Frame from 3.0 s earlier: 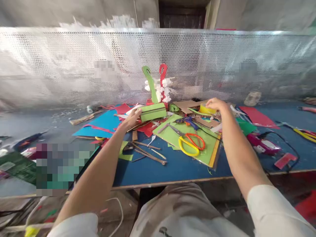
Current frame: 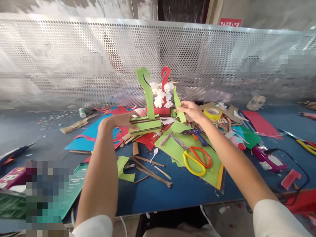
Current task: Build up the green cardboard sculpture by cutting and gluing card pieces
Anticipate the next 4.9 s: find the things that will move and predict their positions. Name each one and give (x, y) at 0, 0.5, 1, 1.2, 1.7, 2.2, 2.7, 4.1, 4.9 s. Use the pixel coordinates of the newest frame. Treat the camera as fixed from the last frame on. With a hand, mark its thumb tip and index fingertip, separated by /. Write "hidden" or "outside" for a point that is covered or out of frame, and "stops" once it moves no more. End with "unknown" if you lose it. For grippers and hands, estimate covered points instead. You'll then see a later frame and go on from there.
green cardboard sculpture: (147, 122) (154, 120) (159, 119) (157, 120) (157, 123) (159, 122) stops
green card strip: (178, 105) (186, 119) (158, 124) (156, 128) (175, 129) (172, 125) (163, 124) (159, 119) (160, 119)
left hand: (138, 128)/(139, 118) (147, 123)/(144, 119) (153, 127)/(151, 117) (153, 131)/(151, 117) (151, 131)/(151, 116) (150, 124)/(151, 117) (154, 122)/(155, 121) (148, 120)/(147, 117) (151, 121)/(148, 120)
right hand: (175, 107)/(175, 108) (180, 111)/(180, 111) (164, 118)/(161, 121) (164, 123)/(161, 126) (172, 121)/(169, 125) (170, 126)/(168, 118) (172, 127)/(168, 120) (174, 116)/(169, 116) (173, 110)/(174, 114)

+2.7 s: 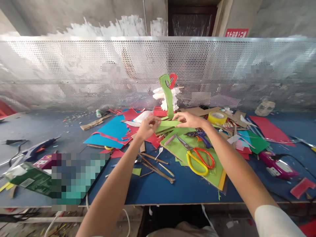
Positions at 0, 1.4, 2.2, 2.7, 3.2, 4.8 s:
left hand: (161, 122)/(161, 122) (155, 120)/(154, 118) (158, 122)/(156, 121) (159, 122)/(156, 122) (161, 124)/(156, 120) (162, 123)/(158, 114)
right hand: (177, 127)/(174, 121) (179, 118)/(175, 118) (178, 112)/(179, 116) (180, 112)/(178, 117) (177, 118)/(178, 116) (179, 119)/(179, 111)

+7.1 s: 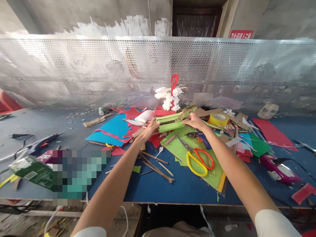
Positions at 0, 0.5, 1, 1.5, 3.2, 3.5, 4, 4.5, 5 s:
green card strip: (171, 126) (171, 127) (173, 133) (178, 132) (172, 125) stops
left hand: (161, 121)/(160, 118) (162, 124)/(160, 119) (162, 130)/(160, 116) (165, 126)/(161, 118) (167, 124)/(165, 121) (167, 126)/(164, 121) (167, 129)/(165, 120) (165, 126)/(163, 120) (166, 123)/(163, 121)

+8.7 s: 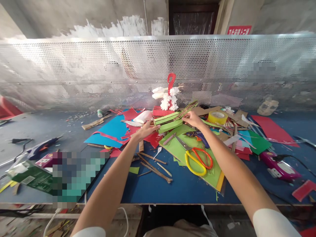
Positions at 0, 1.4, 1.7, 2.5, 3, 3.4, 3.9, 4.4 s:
green card strip: (171, 126) (172, 124) (170, 124) (173, 122) (165, 128) stops
pink pen: (168, 140) (168, 140) (168, 140) (163, 137) (171, 120) (170, 124) (169, 126) (168, 126)
right hand: (182, 119)/(182, 117) (185, 111)/(185, 112) (181, 120)/(181, 121) (166, 138)/(163, 140) (169, 120)/(168, 123) (166, 126)/(166, 126) (165, 129)/(163, 128) (164, 129)/(162, 128)

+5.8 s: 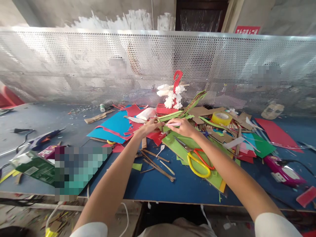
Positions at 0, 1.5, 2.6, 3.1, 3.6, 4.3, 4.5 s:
green card strip: (166, 128) (176, 123) (174, 125) stops
pink pen: (173, 124) (198, 110) (191, 115) (191, 115) (191, 115) stops
right hand: (169, 126)/(167, 126) (189, 113)/(191, 111) (181, 120)/(186, 115) (182, 119)/(186, 115) (182, 120)/(186, 116) (186, 119)/(188, 116) (186, 119)/(187, 115)

